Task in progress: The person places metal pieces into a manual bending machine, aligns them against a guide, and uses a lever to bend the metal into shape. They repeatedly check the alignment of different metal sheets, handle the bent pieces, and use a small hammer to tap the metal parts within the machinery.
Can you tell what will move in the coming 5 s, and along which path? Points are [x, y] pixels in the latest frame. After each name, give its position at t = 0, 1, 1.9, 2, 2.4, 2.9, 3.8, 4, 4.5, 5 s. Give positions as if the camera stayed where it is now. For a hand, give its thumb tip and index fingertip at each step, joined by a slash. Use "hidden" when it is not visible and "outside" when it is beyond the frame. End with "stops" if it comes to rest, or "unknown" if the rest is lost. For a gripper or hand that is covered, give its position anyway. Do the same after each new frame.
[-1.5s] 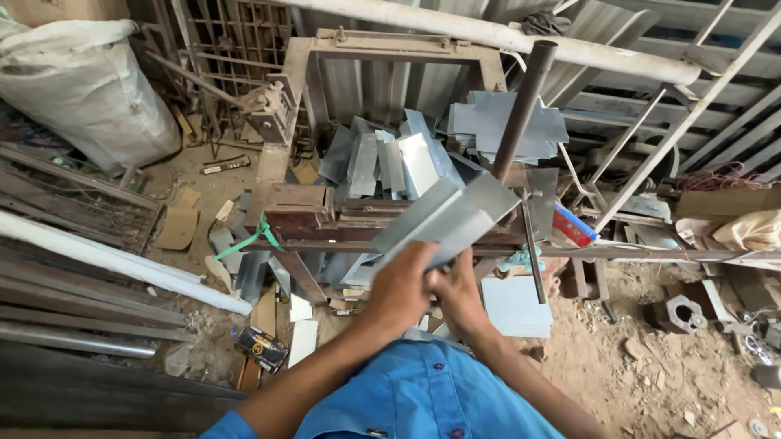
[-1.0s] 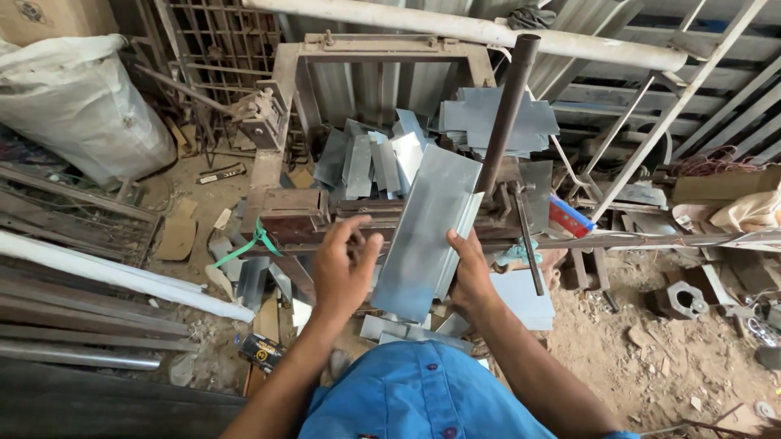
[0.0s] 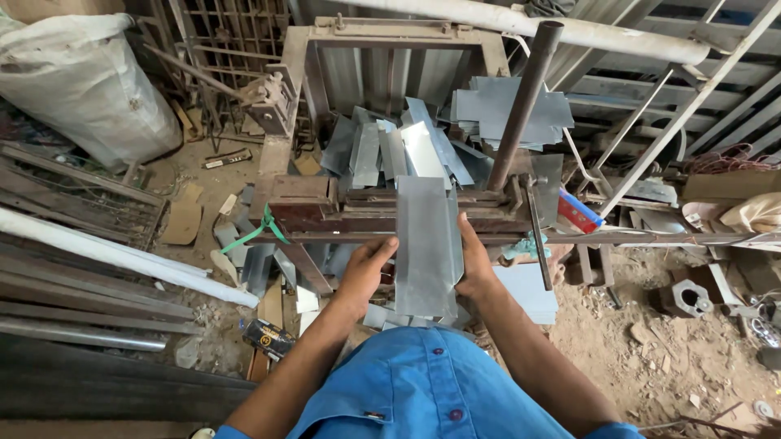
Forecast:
bent sheet-metal channel: [426, 248] [421, 251] [401, 262] [410, 244] [417, 231] [415, 237] [386, 278] [393, 265] [398, 246] [400, 235]
left hand: [392, 241]/[402, 244] [391, 252]/[389, 245] [346, 276]/[355, 244] [354, 271]/[358, 241] [419, 270]/[400, 230] [378, 233]/[423, 239] [382, 269]/[390, 271] [396, 256]/[399, 259] [401, 234]/[400, 247] [403, 225]/[399, 238]
right hand: [463, 214]/[426, 217] [440, 233]/[426, 219] [476, 257]/[508, 219] [455, 284]/[473, 239] [442, 238]/[448, 208] [437, 222]/[435, 195] [482, 266]/[464, 266] [515, 268]/[506, 261] [519, 255]/[547, 226] [529, 236]/[539, 222]

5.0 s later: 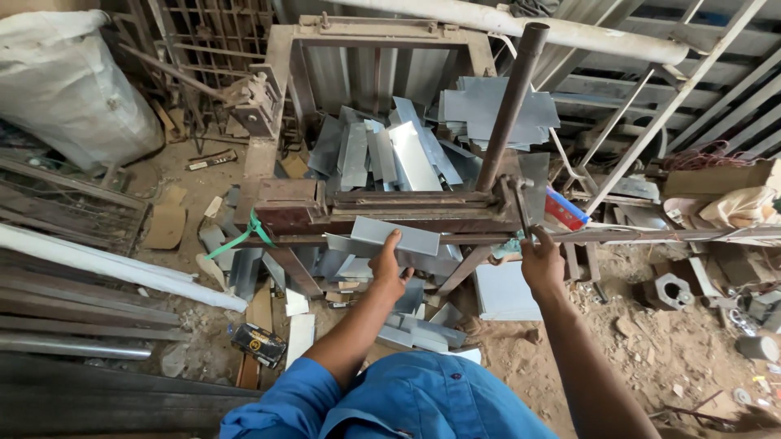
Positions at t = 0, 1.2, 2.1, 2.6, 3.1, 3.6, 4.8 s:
bent sheet-metal channel: [394, 241] [398, 240] [397, 241] [399, 241] [401, 243] [385, 281] [409, 231]
small metal hammer: [526, 226] [368, 222] [368, 233] [371, 232] [372, 238] [502, 237] [521, 221]
left hand: [398, 231]/[393, 244] [394, 231]/[400, 242] [394, 232]/[398, 248] [395, 232]/[397, 246] [399, 233]/[400, 248] [386, 278]/[385, 283] [376, 220]/[422, 220]
right hand: [524, 240]/[533, 226] [406, 264]/[397, 231] [400, 266]/[392, 236] [406, 269]/[396, 237] [402, 268]/[391, 237] [507, 284]/[514, 257] [519, 242]/[524, 219]

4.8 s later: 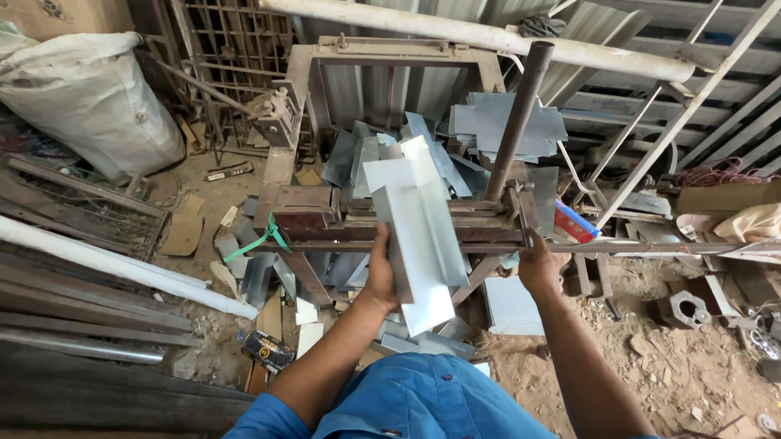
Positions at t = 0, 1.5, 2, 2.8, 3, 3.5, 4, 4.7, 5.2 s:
bent sheet-metal channel: [415, 235] [415, 248] [417, 248] [422, 253] [420, 250] [422, 250] [411, 270] [420, 244] [427, 244]
small metal hammer: [525, 228] [401, 242] [407, 233] [400, 240] [404, 239] [407, 239] [491, 236] [521, 225] [522, 232]
left hand: [383, 224]/[428, 225] [408, 240]/[409, 249] [408, 240]/[410, 252] [411, 243]/[413, 253] [410, 244]/[414, 252] [411, 243]/[414, 253] [401, 262]/[408, 275] [383, 229]/[430, 229] [387, 217]/[448, 217]
right hand: [523, 251]/[529, 229] [428, 280]/[420, 253] [434, 275]/[427, 249] [424, 278]/[418, 250] [429, 279]/[424, 252] [427, 277]/[423, 248] [494, 284]/[501, 255] [524, 252]/[524, 225] [499, 266]/[508, 239]

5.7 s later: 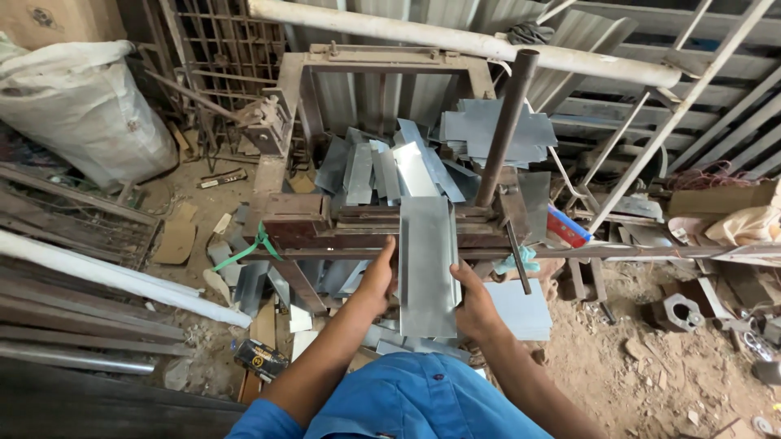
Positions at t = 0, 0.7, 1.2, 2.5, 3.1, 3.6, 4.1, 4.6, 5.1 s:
bent sheet-metal channel: [427, 266] [418, 267] [391, 151] [425, 181] stops
left hand: [394, 239]/[415, 249] [380, 275]/[397, 279] [354, 302]/[367, 302] [337, 196]/[325, 197] [334, 196]/[325, 195] [338, 194]/[328, 196] [339, 199]/[326, 196] [349, 200]/[333, 191] [351, 201]/[334, 194]
right hand: [453, 267]/[437, 252] [438, 288]/[426, 265] [429, 140]/[417, 146] [507, 411]/[502, 411] [503, 386]/[497, 389] [591, 289]/[589, 291] [555, 166]/[551, 165] [547, 156]/[541, 161] [546, 151]/[536, 151]

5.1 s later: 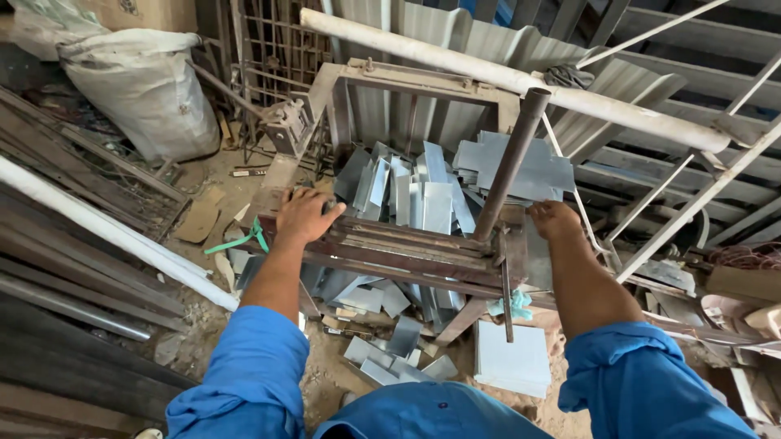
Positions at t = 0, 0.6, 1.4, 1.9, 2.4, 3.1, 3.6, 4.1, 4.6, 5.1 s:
flat notched metal sheet: [519, 168] [542, 179] [527, 284] [409, 295] [377, 280] [384, 284] [387, 283] [384, 278] [386, 270] [386, 266]
left hand: [343, 207]/[330, 197] [341, 205]/[330, 196] [339, 206]/[330, 193] [332, 199]/[324, 187] [323, 254]/[331, 257] [344, 269]/[353, 276] [348, 270]/[358, 277] [346, 259]/[353, 264] [350, 252]/[354, 258] [349, 246]/[354, 252]
right hand: [553, 191]/[544, 190] [586, 201]/[580, 198] [535, 337]/[542, 320] [458, 324]/[450, 316] [420, 295]/[414, 295] [439, 291]/[428, 290] [443, 283]/[434, 282] [428, 285]/[422, 284] [427, 283]/[418, 285] [422, 279]/[412, 285]

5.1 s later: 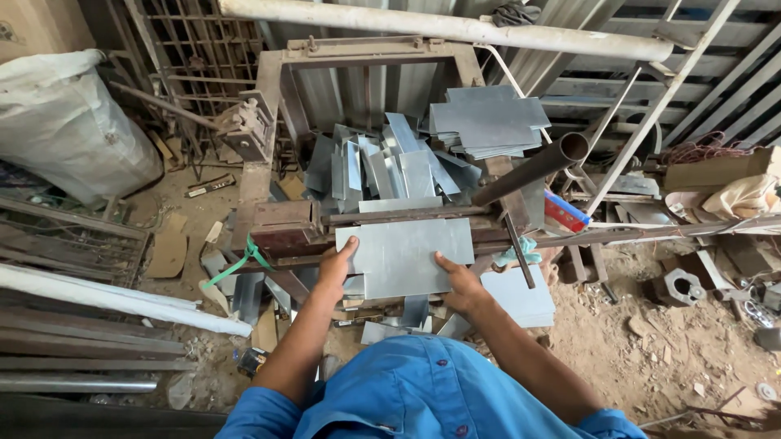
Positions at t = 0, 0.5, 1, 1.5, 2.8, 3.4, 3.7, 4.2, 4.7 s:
right hand: [437, 253]/[426, 260] [465, 242]/[454, 244] [455, 233]/[449, 234] [454, 231]/[449, 235] [457, 232]/[451, 231] [457, 230]/[450, 235] [456, 232]/[450, 236] [457, 233]/[450, 236] [472, 239]/[472, 233]

